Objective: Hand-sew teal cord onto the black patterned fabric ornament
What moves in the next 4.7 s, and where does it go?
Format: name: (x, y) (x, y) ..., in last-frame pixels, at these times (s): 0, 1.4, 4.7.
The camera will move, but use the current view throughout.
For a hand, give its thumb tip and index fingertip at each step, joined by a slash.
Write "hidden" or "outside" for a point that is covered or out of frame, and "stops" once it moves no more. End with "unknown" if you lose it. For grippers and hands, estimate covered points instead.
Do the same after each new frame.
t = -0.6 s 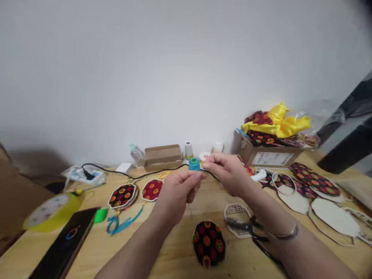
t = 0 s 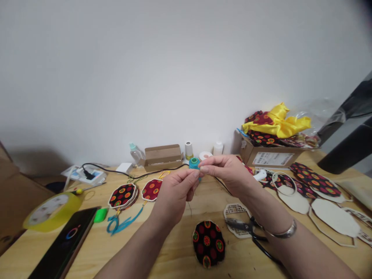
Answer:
needle with thin thread: (199, 170) (216, 161) (212, 159)
right hand: (201, 169)/(200, 168) (246, 138)/(252, 146) (220, 153)/(222, 161)

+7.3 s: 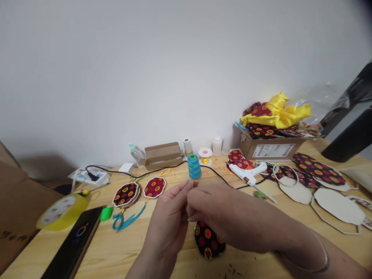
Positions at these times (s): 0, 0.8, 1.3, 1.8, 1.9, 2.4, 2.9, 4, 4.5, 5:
black patterned fabric ornament: (208, 241) (208, 241) (208, 241) (208, 241) (208, 241) (208, 241) (208, 241) (208, 241) (208, 241) (193, 244)
needle with thin thread: (192, 186) (193, 187) (197, 189) (189, 184) (188, 181) (182, 181) (186, 181) (191, 186) (193, 188) (188, 188)
left hand: (195, 184)/(198, 188) (194, 181)/(199, 183) (198, 180)/(202, 182) (190, 179)/(192, 182) (188, 178)/(190, 182) (184, 178)/(187, 182) (186, 179)/(191, 180) (192, 182)/(196, 184) (193, 184)/(200, 187) (189, 184)/(195, 185)
right hand: (206, 216)/(199, 222) (212, 259)/(217, 264) (214, 258)/(213, 258) (197, 190)/(192, 195) (197, 164)/(199, 176) (197, 142)/(189, 161) (201, 122)/(192, 141) unknown

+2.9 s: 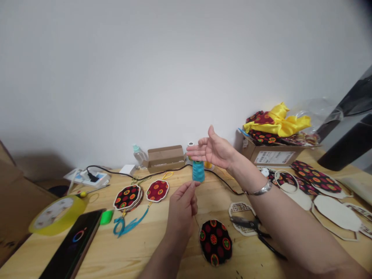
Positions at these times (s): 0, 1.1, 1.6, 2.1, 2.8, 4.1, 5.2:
black-handled scissors: (259, 228) (259, 228) (259, 228) (259, 228) (259, 228) (239, 201) (230, 203)
black patterned fabric ornament: (216, 242) (216, 242) (216, 242) (216, 244) (208, 224) stops
needle with thin thread: (195, 184) (200, 189) (202, 191) (199, 191) (196, 189) (198, 187) (202, 192)
left hand: (196, 182)/(198, 183) (201, 185)/(205, 188) (203, 187)/(209, 190) (200, 187)/(205, 188) (197, 186)/(202, 186) (199, 186)/(203, 188) (207, 190)/(211, 189)

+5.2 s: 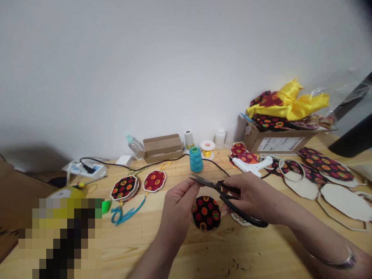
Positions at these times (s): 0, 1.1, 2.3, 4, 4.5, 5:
black-handled scissors: (227, 195) (227, 194) (227, 232) stops
needle with thin thread: (196, 184) (193, 183) (183, 201) (182, 200) (198, 178) (205, 180)
left hand: (201, 182)/(206, 181) (196, 180)/(202, 184) (180, 171)/(182, 170) (176, 171)/(181, 171) (195, 178)/(200, 180) (202, 181)/(207, 185)
right hand: (223, 200)/(232, 203) (222, 201)/(232, 202) (230, 210)/(227, 214) outside/(234, 6) (213, 166)/(216, 173) (212, 178)/(211, 182)

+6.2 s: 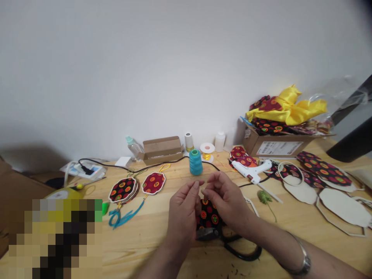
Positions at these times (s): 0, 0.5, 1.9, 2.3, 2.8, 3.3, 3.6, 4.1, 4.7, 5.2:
needle with thin thread: (201, 188) (199, 189) (201, 192) (203, 185) (207, 188) (207, 186) (208, 186) (207, 183) (207, 187) (207, 187)
left hand: (198, 183)/(203, 182) (197, 183)/(202, 184) (199, 184)/(204, 191) (205, 186)/(210, 194) (209, 190)/(215, 192) (205, 187)/(214, 191) (208, 187)/(213, 193) (205, 187)/(208, 192) (208, 187)/(213, 191) (208, 188)/(213, 192)
right hand: (205, 190)/(207, 184) (202, 190)/(196, 187) (202, 191)/(199, 193) (205, 184)/(200, 181) (208, 184)/(211, 189) (209, 179)/(211, 186) (208, 179)/(212, 187) (208, 177)/(203, 181) (206, 185)/(208, 189) (207, 184)/(211, 189)

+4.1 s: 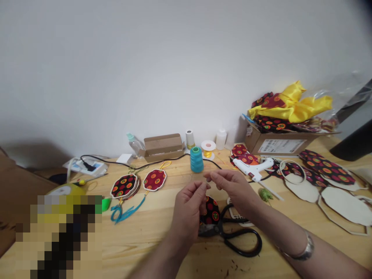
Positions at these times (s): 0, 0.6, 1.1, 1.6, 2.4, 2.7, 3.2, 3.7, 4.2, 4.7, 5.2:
needle with thin thread: (208, 180) (208, 183) (208, 183) (212, 179) (223, 162) (211, 177) (202, 190) (197, 192) (197, 192) (197, 190) (204, 181)
left hand: (205, 183)/(209, 188) (209, 184)/(213, 188) (209, 185)/(214, 189) (208, 184)/(213, 189) (192, 178)/(192, 173) (211, 185)/(224, 191) (201, 179)/(204, 182) (196, 177)/(199, 177) (198, 177)/(200, 177) (198, 176)/(201, 179) (206, 180)/(209, 184)
right hand: (209, 174)/(204, 178) (207, 182)/(209, 186) (208, 181)/(212, 186) (216, 169)/(219, 175) (233, 153)/(234, 158) (214, 173)/(216, 177) (205, 199)/(206, 205) (207, 234)/(206, 241) (212, 256)/(215, 258) (218, 266)/(216, 263) (204, 169)/(204, 186)

